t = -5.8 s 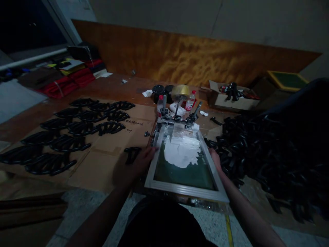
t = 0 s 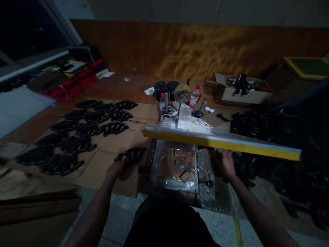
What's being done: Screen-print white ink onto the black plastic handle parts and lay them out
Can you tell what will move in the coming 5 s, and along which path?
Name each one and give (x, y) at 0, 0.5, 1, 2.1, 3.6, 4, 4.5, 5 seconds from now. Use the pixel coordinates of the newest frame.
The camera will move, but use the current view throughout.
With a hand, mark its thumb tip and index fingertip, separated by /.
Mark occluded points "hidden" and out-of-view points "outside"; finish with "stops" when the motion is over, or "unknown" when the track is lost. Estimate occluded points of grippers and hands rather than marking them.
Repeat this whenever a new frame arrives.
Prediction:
aluminium screen-printing frame with yellow edge: (200, 137) (202, 135) (185, 162) (182, 164) (203, 134) (197, 145) (182, 160) (183, 160)
small ink-covered squeegee: (185, 118) (185, 118) (185, 118) (172, 150) (186, 121) (186, 121) (178, 143) (175, 163)
black plastic handle: (220, 155) (179, 159) hidden hidden (120, 157) (115, 165) stops
black plastic handle: hidden hidden hidden hidden (185, 157) (178, 161) hidden hidden
left hand: (126, 157)/(123, 162) (152, 121)/(161, 124) (159, 154)/(161, 149) (160, 157)/(160, 151) (130, 153)/(129, 157) (150, 131)/(161, 133) (161, 161)/(160, 155) (160, 162)/(160, 155)
right hand: (218, 161)/(216, 156) (188, 162)/(179, 157) (210, 143)/(210, 141) (180, 155)/(176, 147) (192, 160)/(187, 155) (188, 164)/(184, 157) (183, 147)/(182, 143) (184, 167)/(178, 164)

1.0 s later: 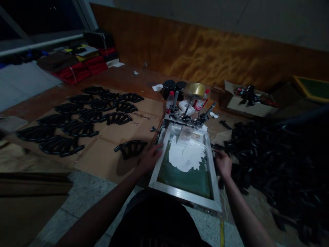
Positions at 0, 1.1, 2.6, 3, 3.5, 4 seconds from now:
aluminium screen-printing frame with yellow edge: (186, 161) (182, 163) (206, 137) (199, 147) (180, 160) (181, 160)
small ink-covered squeegee: (186, 135) (177, 147) (196, 120) (196, 120) (184, 141) (179, 160)
black plastic handle: hidden hidden (122, 147) (117, 154) stops
black plastic handle: hidden hidden (184, 157) (177, 160) hidden hidden
left hand: (161, 149)/(163, 145) (162, 153)/(161, 147) (132, 145)/(130, 149) (159, 125)/(168, 129) (161, 157)/(161, 151) (161, 157)/(161, 152)
right hand: (211, 147)/(212, 145) (182, 154)/(178, 146) (192, 160)/(187, 155) (188, 163)/(184, 157) (185, 147)/(184, 143) (183, 166)/(178, 162)

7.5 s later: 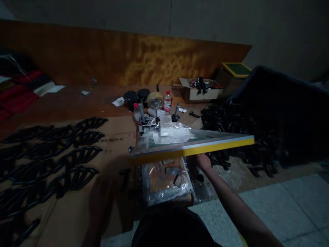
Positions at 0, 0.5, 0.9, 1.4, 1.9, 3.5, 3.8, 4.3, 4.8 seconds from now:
aluminium screen-printing frame with yellow edge: (177, 142) (172, 133) (175, 160) (171, 163) (171, 164) (181, 140) (181, 140) (179, 165) (173, 166)
small ink-covered squeegee: (166, 125) (166, 125) (166, 125) (164, 159) (169, 177) (163, 123) (163, 123) (163, 123) (164, 161)
black plastic handle: hidden (171, 166) hidden hidden hidden (115, 183) (115, 184) (115, 188) (115, 188)
black plastic handle: hidden hidden hidden hidden hidden (215, 149) (183, 157) hidden hidden
right hand: (195, 159)/(195, 160) (178, 165)/(171, 163) unknown

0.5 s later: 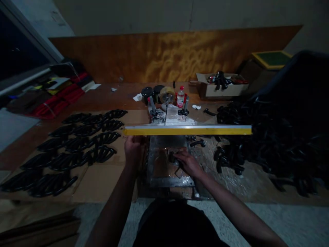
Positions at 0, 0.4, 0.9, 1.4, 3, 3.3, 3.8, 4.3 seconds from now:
aluminium screen-printing frame with yellow edge: (180, 127) (179, 153) (176, 157) (176, 157) (179, 129) (179, 129) (178, 154) (176, 158)
small ink-covered squeegee: (172, 115) (172, 115) (167, 149) (170, 165) (170, 116) (170, 116) (170, 116) (168, 151)
black plastic handle: (174, 157) hidden hidden hidden (126, 162) (126, 163) stops
black plastic handle: hidden hidden hidden hidden (223, 148) (186, 150) hidden hidden
left hand: (143, 133)/(144, 133) (144, 149)/(151, 149) (154, 164)/(153, 156) (155, 164)/(153, 157) (130, 164)/(128, 167) (133, 142)/(137, 146) (146, 148)/(152, 148) (155, 161)/(154, 155)

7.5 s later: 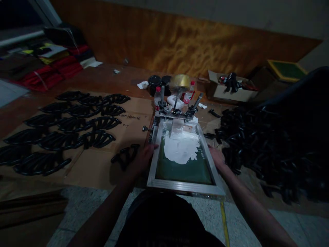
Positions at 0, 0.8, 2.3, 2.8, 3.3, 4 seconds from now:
aluminium screen-printing frame with yellow edge: (183, 154) (179, 153) (204, 128) (204, 128) (199, 132) (178, 154)
small ink-covered squeegee: (177, 128) (174, 153) (180, 110) (180, 110) (180, 110) (172, 144)
black plastic handle: hidden hidden hidden (195, 144) (171, 153) hidden
left hand: (152, 147)/(157, 146) (157, 154)/(156, 148) unknown

